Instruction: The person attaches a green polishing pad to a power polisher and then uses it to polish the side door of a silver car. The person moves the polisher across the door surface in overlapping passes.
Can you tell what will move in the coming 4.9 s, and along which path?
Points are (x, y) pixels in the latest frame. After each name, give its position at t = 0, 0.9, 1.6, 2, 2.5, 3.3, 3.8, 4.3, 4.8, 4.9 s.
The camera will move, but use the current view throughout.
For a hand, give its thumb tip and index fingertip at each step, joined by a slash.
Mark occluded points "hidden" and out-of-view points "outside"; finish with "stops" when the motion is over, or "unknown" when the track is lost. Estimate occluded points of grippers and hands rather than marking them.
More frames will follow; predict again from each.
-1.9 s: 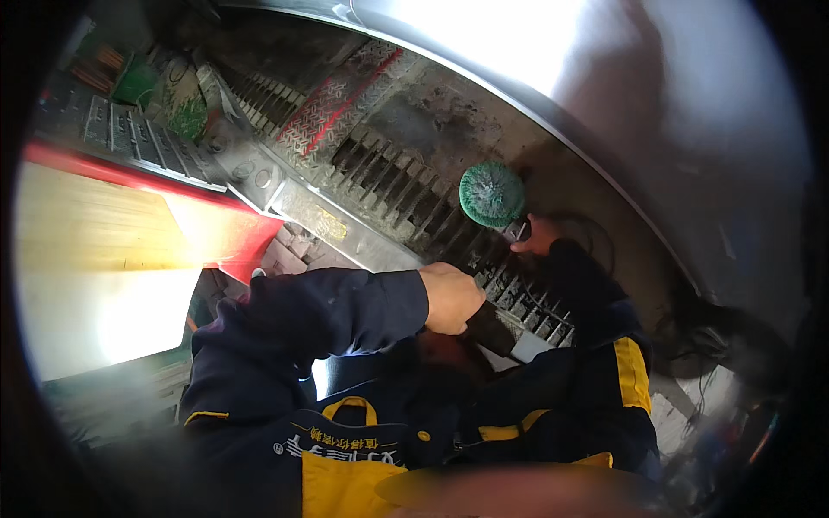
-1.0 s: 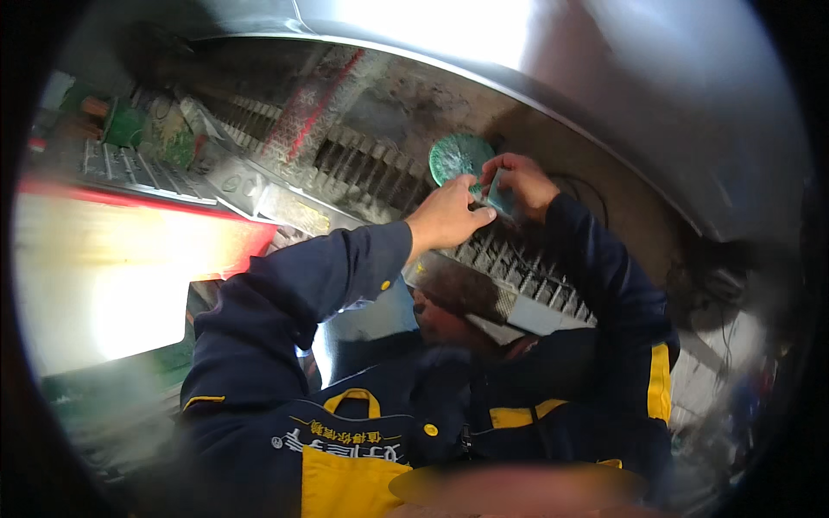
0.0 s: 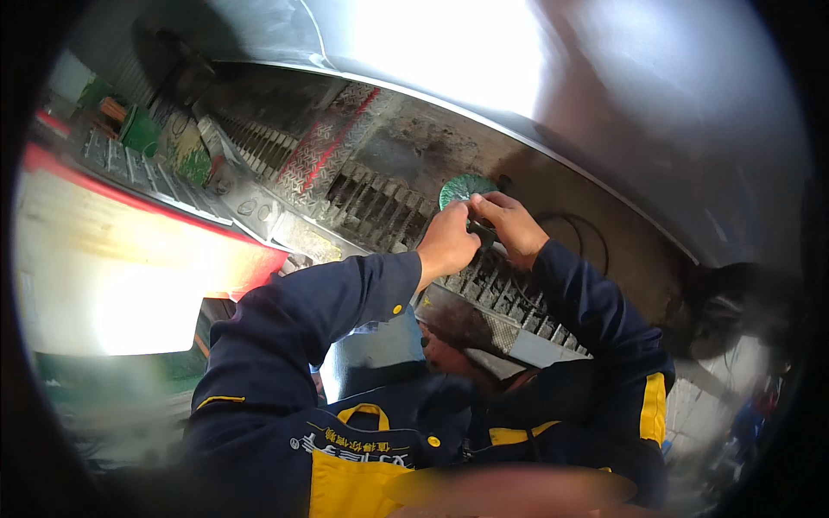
polishing compound bottle: hidden hidden hidden (640, 314) (511, 176) (488, 182) (497, 180) (502, 182) (496, 178) (493, 188)
small light-blue sandpaper sheet: hidden (470, 286) (541, 317) (544, 256) (511, 231) (459, 195) hidden hidden hidden hidden
left hand: (476, 232)/(473, 217) (470, 279)/(479, 277) (562, 302)/(567, 307) (557, 274)/(558, 246) (499, 221)/(500, 183) (483, 213)/(480, 163) (486, 216)/(490, 157) (484, 193)/(485, 156) (486, 210)/(487, 156) (486, 214)/(487, 161)
right hand: (476, 195)/(466, 206) (642, 403)/(648, 409) (563, 441)/(567, 441) (619, 341)/(647, 296) (492, 223)/(513, 169) (469, 217)/(490, 169) (481, 213)/(497, 172) (487, 197)/(501, 162) (480, 212)/(491, 180) (477, 209)/(487, 184)

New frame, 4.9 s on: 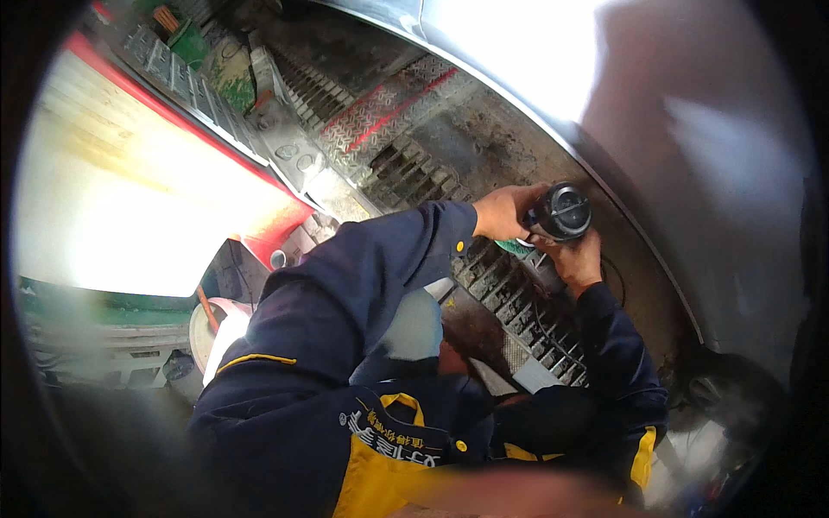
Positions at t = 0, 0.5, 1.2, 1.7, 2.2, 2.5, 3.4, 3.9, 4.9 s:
polishing compound bottle: (558, 214) (578, 195) (585, 183) (586, 185) (583, 193) (586, 223) hidden hidden hidden
small light-blue sandpaper sheet: hidden hidden hidden hidden hidden hidden (539, 283) (570, 282) (571, 249)
left hand: (544, 237)/(562, 186) (557, 216)/(568, 180) (573, 210)/(563, 171) (571, 211)/(563, 171) (555, 224)/(565, 179) (553, 211)/(558, 170) (584, 274)/(572, 265) (567, 274)/(591, 273) (550, 275)/(569, 251)
right hand: (538, 228)/(552, 207) (552, 218)/(566, 196) (556, 207)/(572, 177) (557, 209)/(574, 179) (553, 223)/(568, 193) (573, 238)/(592, 214) (541, 476)/(557, 469) (567, 438)/(581, 430) (563, 294)/(573, 278)

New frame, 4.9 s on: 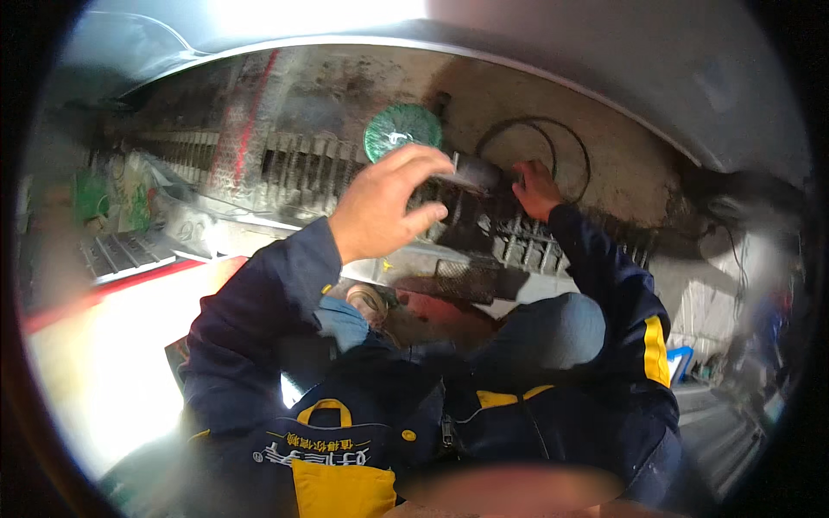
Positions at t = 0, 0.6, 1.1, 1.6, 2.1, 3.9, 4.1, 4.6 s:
power polisher with green pad: (466, 171) (471, 170) (367, 167) (63, 100) hidden hidden hidden (156, 22)
small light-blue sandpaper sheet: (449, 166) (433, 175) (257, 208) hidden hidden hidden hidden hidden
left hand: (440, 212)/(448, 170) (434, 237)/(441, 192) (276, 215)/(256, 174) (128, 67)/(118, 65) unknown
right hand: (515, 189)/(518, 166) (504, 203)/(513, 185) (489, 236)/(505, 182) (65, 146)/(111, 50) unknown

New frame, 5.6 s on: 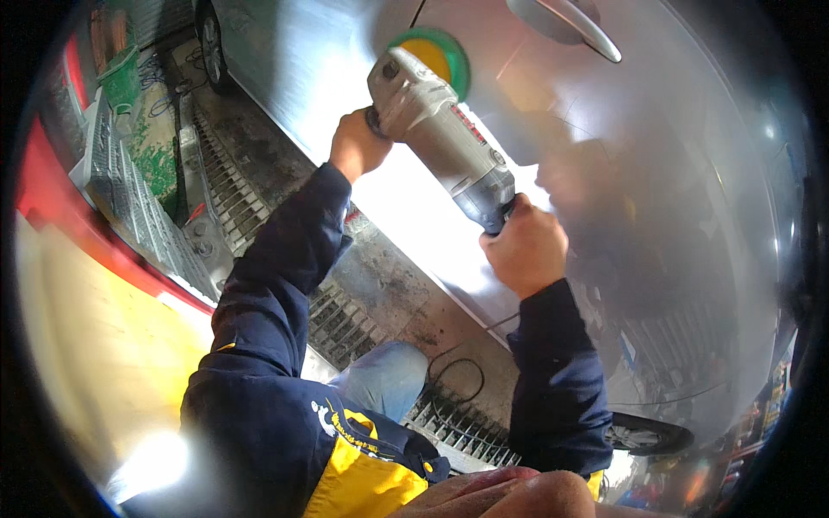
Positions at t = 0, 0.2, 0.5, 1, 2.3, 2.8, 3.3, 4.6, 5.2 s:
power polisher with green pad: (440, 133) (457, 92) (471, 85) (549, 177) (437, 156) (457, 211) (421, 187) (426, 276) (386, 250)
left hand: (394, 127)/(384, 124) (395, 82)/(387, 83) (402, 70)/(395, 71) (482, 136)/(478, 131) (405, 150)/(393, 143) (421, 198)/(408, 189) (391, 188)/(381, 182) (404, 272)/(395, 267) (365, 251)/(360, 247)
right hand: (492, 230)/(515, 215) (508, 201)/(529, 189) (514, 198)/(533, 185) (541, 288)/(557, 273) (476, 248)/(496, 236) (481, 292)/(500, 275) (458, 270)/(477, 255) (452, 334)/(475, 314) (421, 301)/(436, 288)

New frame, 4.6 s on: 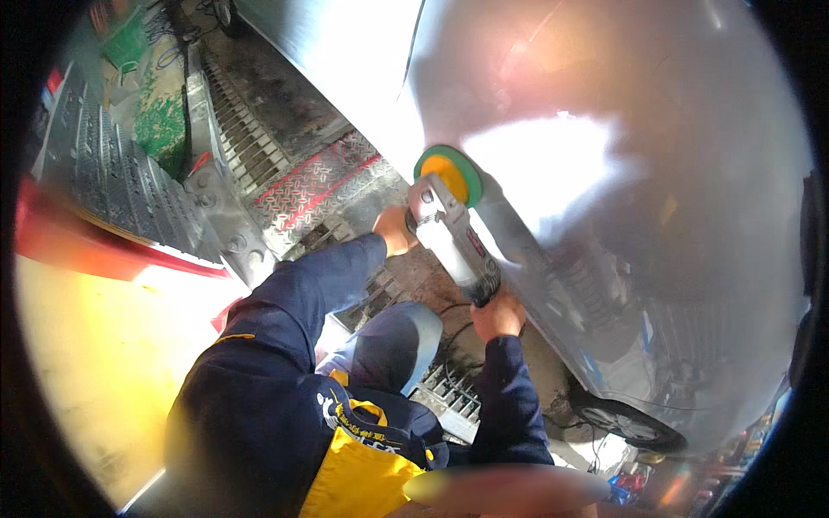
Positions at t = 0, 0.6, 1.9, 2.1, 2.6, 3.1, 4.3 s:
power polisher with green pad: (451, 233) (408, 201) (546, 23) (548, 29) (546, 43) (547, 45) (511, 70)
left hand: (427, 227)/(417, 220) (385, 201)/(379, 195) (459, 1)/outside (458, 6)/outside (457, 21)/(445, 18) (450, 19)/(443, 17) (439, 54)/(429, 53)
right hand: (474, 301)/(500, 281) (444, 264)/(462, 249) (597, 166)/(619, 155) (599, 168)/(616, 159) (594, 184)/(611, 167) (598, 180)/(612, 167) (574, 195)/(589, 175)

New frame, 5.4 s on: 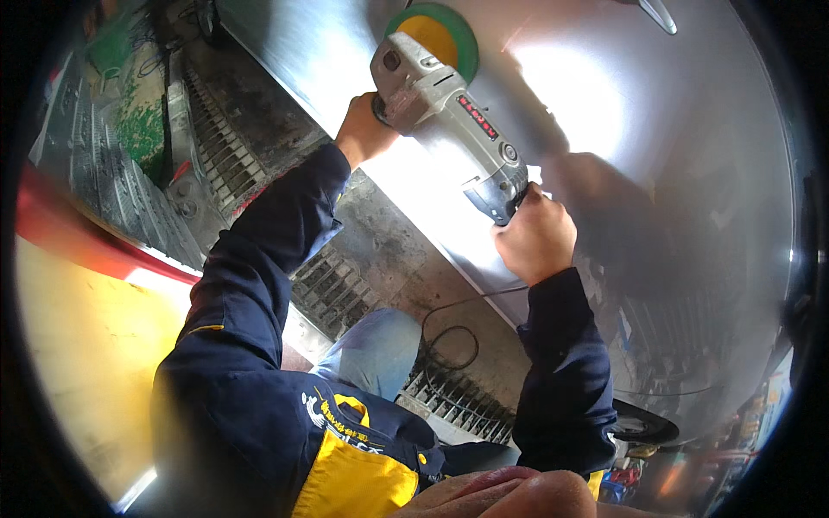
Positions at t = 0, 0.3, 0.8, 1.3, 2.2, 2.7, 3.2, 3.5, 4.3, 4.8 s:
power polisher with green pad: (451, 119) (431, 151) (405, 202) (458, 118) (556, 109) (502, 154) (426, 217) (416, 228) (541, 168) (566, 181)
left hand: (413, 115)/(394, 115) (396, 152)/(381, 149) (384, 205)/(375, 202) (408, 116)/(386, 115) (474, 70)/(458, 67) (445, 140)/(435, 138) (401, 221)/(393, 213) (394, 232)/(387, 225) (472, 144)/(464, 141) (518, 136)/(497, 137)
right hand: (507, 220)/(523, 204) (483, 233)/(496, 220) (451, 270)/(462, 257) (502, 232)/(533, 217) (584, 238)/(607, 221) (540, 264)/(566, 244) (468, 285)/(486, 270) (459, 297)/(478, 277) (545, 285)/(573, 270) (549, 292)/(571, 278)

